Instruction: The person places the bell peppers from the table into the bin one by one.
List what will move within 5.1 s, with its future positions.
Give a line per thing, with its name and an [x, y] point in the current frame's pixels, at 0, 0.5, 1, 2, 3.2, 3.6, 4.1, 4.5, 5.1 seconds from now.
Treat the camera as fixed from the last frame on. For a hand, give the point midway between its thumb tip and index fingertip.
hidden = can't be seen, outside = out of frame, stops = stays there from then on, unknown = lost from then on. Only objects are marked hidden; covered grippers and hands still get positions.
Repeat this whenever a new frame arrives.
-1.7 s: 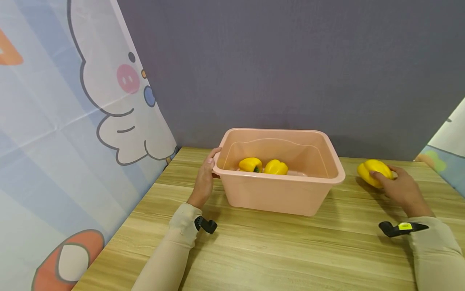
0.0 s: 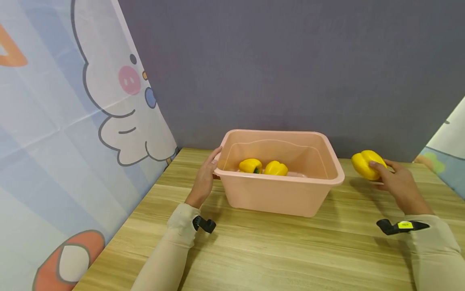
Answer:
yellow bell pepper: [369, 165] [367, 159] [368, 154] [362, 141] [355, 138] [351, 139] [347, 140] [343, 141] [337, 143]
right hand: [385, 163] [383, 157] [382, 150] [376, 137] [369, 134] [364, 135] [359, 136] [355, 137] [349, 139]

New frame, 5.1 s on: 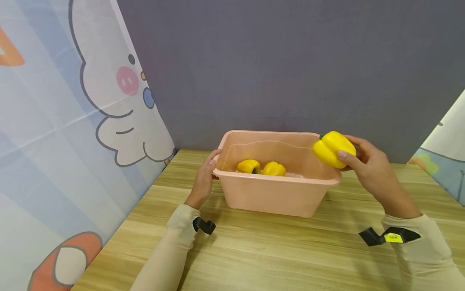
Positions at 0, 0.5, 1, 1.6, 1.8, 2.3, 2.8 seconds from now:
yellow bell pepper: [334, 150] [336, 147] [331, 142] [328, 136] [327, 135] [324, 133] [318, 131]
right hand: [346, 146] [349, 143] [343, 137] [338, 131] [337, 130] [334, 128] [327, 123]

